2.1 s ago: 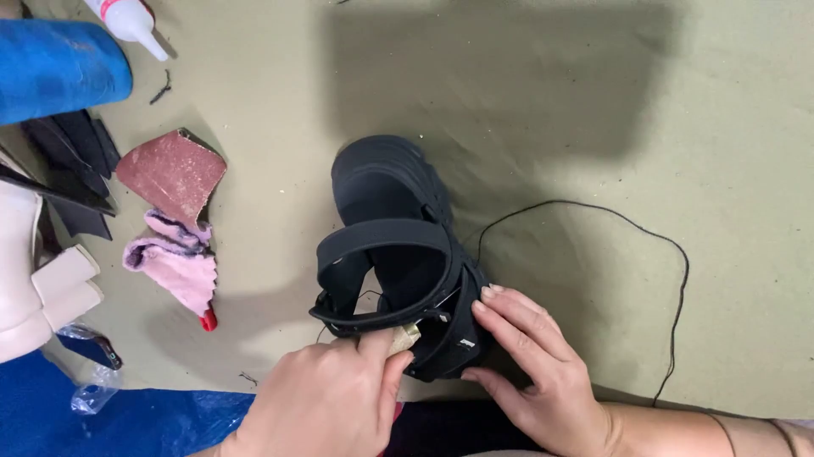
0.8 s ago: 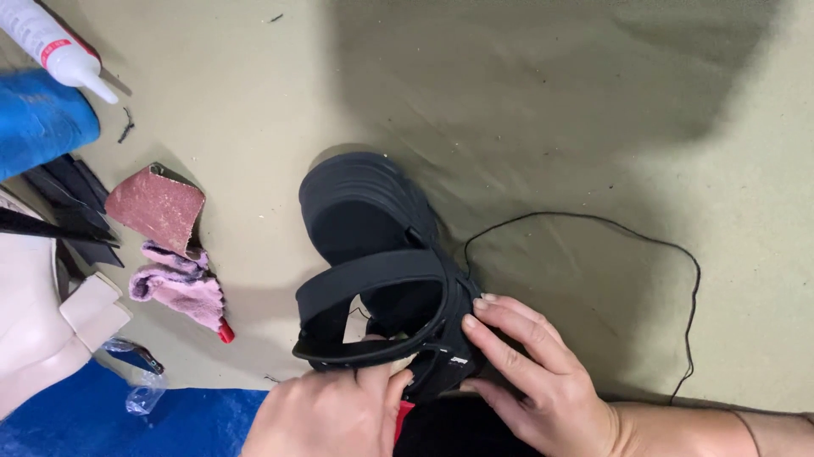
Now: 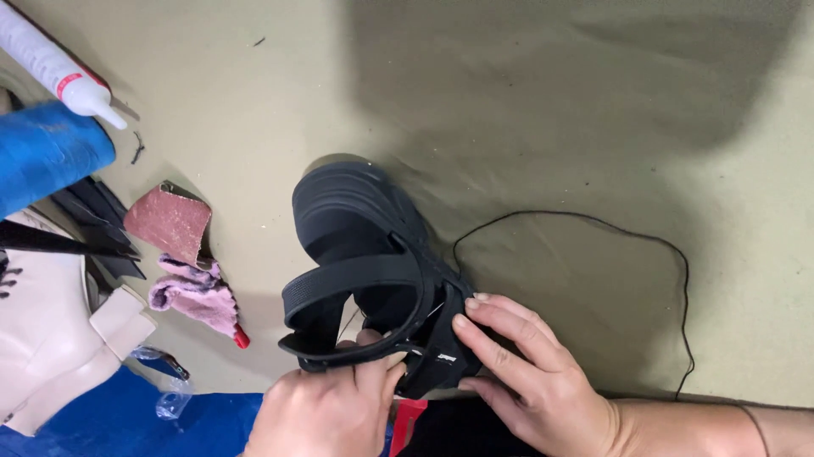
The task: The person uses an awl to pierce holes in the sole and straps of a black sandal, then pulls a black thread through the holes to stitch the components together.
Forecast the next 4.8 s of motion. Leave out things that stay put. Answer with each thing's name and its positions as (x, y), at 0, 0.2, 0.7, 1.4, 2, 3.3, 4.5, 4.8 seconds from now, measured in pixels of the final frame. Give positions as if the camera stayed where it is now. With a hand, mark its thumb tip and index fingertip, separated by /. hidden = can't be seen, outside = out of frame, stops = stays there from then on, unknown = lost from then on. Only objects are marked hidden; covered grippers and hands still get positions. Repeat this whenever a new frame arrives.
black sandal: (375, 279) (379, 281) (376, 279) (376, 273) (387, 273) (385, 272) (388, 266) (385, 264)
wooden-handled awl: (397, 358) (397, 351) (399, 355) (398, 352) (388, 349) (407, 341) (415, 330) (413, 330)
left hand: (399, 367)/(381, 331) (399, 367)/(384, 381) (407, 368)/(411, 349) (401, 367)/(390, 324) (346, 385)/(350, 347) (405, 348)/(393, 377) (416, 352)/(399, 368) (413, 352)/(391, 373)
right hand: (462, 380)/(462, 325) (464, 379)/(466, 326) (462, 382)/(464, 326) (463, 372)/(461, 321) (469, 370)/(472, 312) stops

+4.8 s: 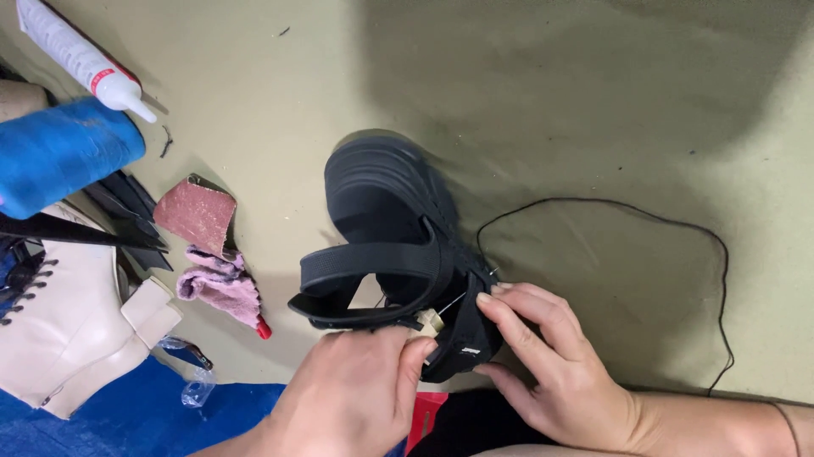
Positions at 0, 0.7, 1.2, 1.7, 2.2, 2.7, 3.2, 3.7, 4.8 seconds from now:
black sandal: (399, 258) (396, 212) (335, 159) (314, 169) (315, 173) (323, 171) (321, 172) (315, 175) (309, 186)
wooden-handled awl: (427, 324) (380, 258) (340, 210) (337, 230) (339, 237) (349, 234) (348, 235) (346, 238) (342, 246)
black thread: (661, 218) (745, 87) outside hidden (571, 190) (567, 185) (556, 227) (560, 198) (502, 217)
left hand: (427, 345)/(406, 366) (381, 271)/(377, 284) (349, 219)/(342, 243) (345, 244)/(338, 251) (348, 250)/(334, 262) (359, 253)/(348, 257) (357, 254)/(348, 256) (354, 257)/(345, 258) (351, 266)/(344, 268)
right hand: (477, 362)/(486, 300) (487, 226)/(448, 117) outside unknown

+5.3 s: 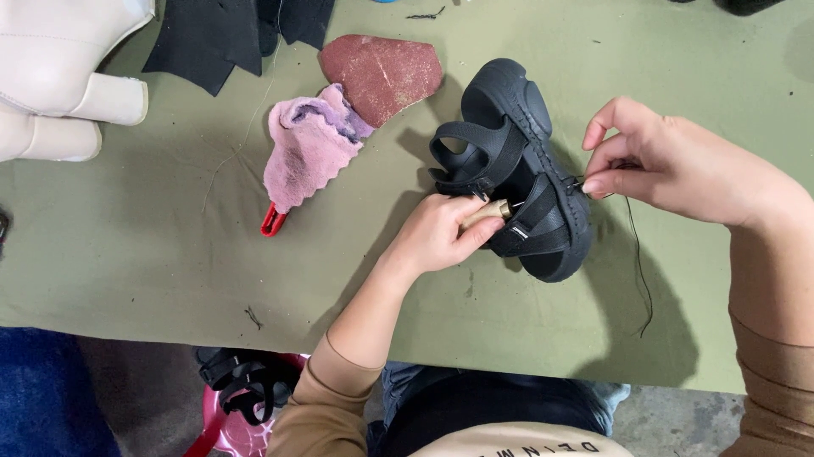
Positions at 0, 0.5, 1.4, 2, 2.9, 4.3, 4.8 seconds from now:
black sandal: (516, 171) (516, 171) (515, 170) (515, 170) (502, 182) (505, 184) (501, 190)
wooden-handled awl: (493, 209) (494, 210) (493, 209) (493, 207) (500, 217) (495, 230) (491, 243)
black thread: (630, 211) (627, 209) (626, 214) (628, 226) (685, 205) stops
left hand: (495, 220)/(468, 226) (495, 221)/(471, 225) (495, 220)/(466, 225) (493, 218)/(464, 224) (504, 229)/(489, 246) (499, 243)/(489, 249) (485, 241)/(499, 264)
right hand: (596, 183)/(593, 154) (596, 181)/(595, 152) (595, 191)/(593, 165) (594, 198)/(598, 176) (580, 215)/(560, 167) (553, 195)/(550, 164) (552, 204)/(549, 169)

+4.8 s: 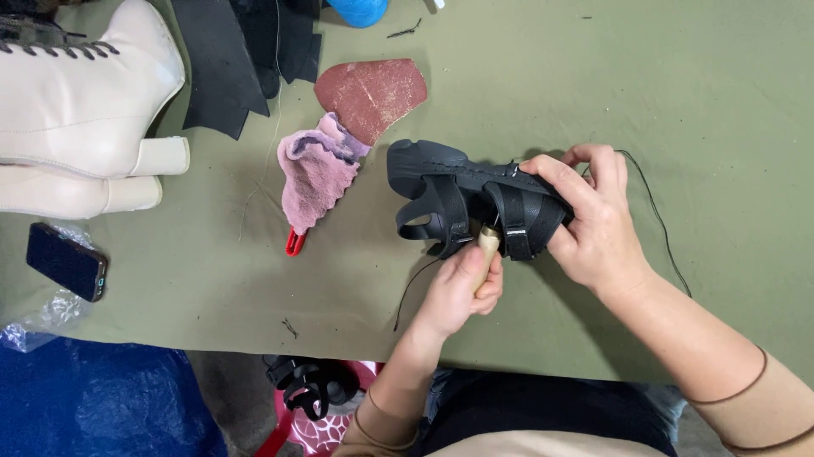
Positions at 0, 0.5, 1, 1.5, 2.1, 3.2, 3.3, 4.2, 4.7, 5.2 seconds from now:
black sandal: (478, 194) (479, 187) (474, 190) (473, 187) (467, 189) (461, 192) stops
wooden-handled awl: (487, 245) (488, 232) (482, 238) (485, 244) (482, 241) (468, 241) (472, 243) (472, 251) stops
left hand: (480, 244)/(499, 266) (494, 247)/(486, 249) (477, 249)/(491, 261) (472, 245)/(500, 261) (472, 248)/(495, 258) (477, 259)/(464, 252) (466, 255)/(483, 262) (457, 251)/(485, 271) (451, 254)/(475, 274) (452, 256)/(478, 271)
right hand: (533, 203)/(526, 166) (534, 192)/(528, 156) (525, 197)/(522, 159) (526, 190)/(523, 156) (519, 189)/(517, 154) (513, 194)/(515, 147) (512, 192)/(514, 146) (511, 193)/(516, 144) (506, 193)/(511, 143) (503, 193)/(506, 147)

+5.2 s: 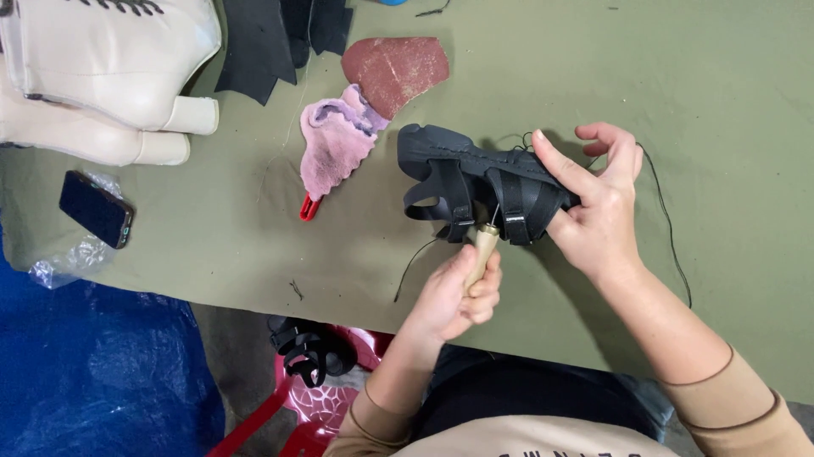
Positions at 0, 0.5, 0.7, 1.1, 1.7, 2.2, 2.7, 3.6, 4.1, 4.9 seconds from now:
black sandal: (483, 179) (480, 178) (482, 180) (483, 177) (514, 159) (523, 154) (528, 156) (525, 156) (523, 152) (522, 149)
wooden-handled awl: (485, 244) (479, 245) (483, 243) (485, 246) (481, 252) (497, 228) (501, 224) (490, 233) (493, 256) (453, 254)
left hand: (470, 244)/(494, 261) (463, 246)/(487, 264) (471, 246)/(493, 263) (473, 244)/(498, 263) (485, 270)/(479, 285) (497, 246)/(489, 268) (495, 245)/(496, 250) (500, 250)/(488, 267) (510, 275)/(494, 270) (473, 266)/(483, 284)
right hand: (529, 183)/(538, 136) (523, 183)/(530, 138) (527, 183)/(535, 138) (532, 180)/(542, 132) (579, 161)/(571, 120) (590, 165)/(589, 121) (592, 166)/(594, 121) (597, 162)/(599, 119) (591, 155)/(595, 116) (588, 156)/(593, 116)

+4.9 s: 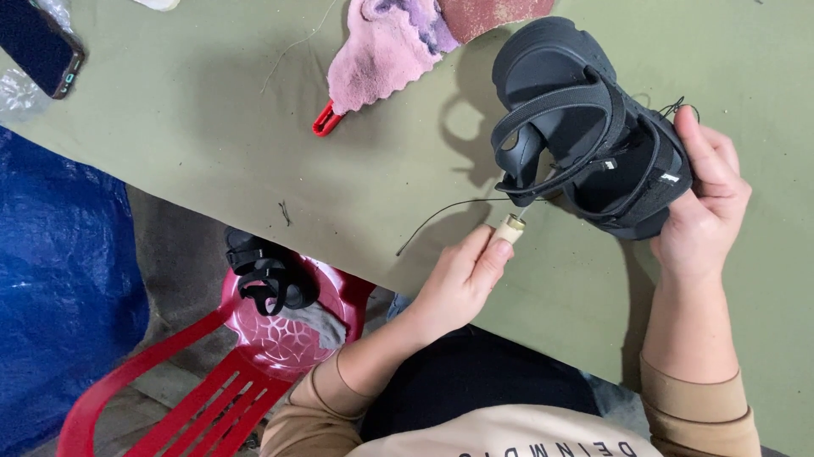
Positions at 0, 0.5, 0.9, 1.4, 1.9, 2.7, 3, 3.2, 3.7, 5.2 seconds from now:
black sandal: (589, 131) (600, 125) (641, 109) (642, 101) (651, 102) (669, 96) (680, 95) stops
wooden-handled awl: (510, 228) (513, 252) (506, 236) (498, 215) (488, 192) stops
left hand: (505, 243)/(502, 263) (495, 254)/(493, 246) (663, 213)/(677, 181) (526, 315)/(533, 292) (597, 271)/(618, 255) (703, 174)/(691, 177) (708, 183)/(700, 203) (693, 189)/(691, 207) (677, 189)/(681, 190) (687, 172)/(697, 163)
right hand: (658, 161)/(685, 118) (664, 162)/(697, 120) (696, 164)/(736, 116) (695, 165)/(744, 120) (712, 165)/(758, 122) (702, 174)/(745, 135) (714, 170)/(757, 130) (714, 168)/(767, 124) (713, 166)/(776, 121) (717, 168)/(781, 123)

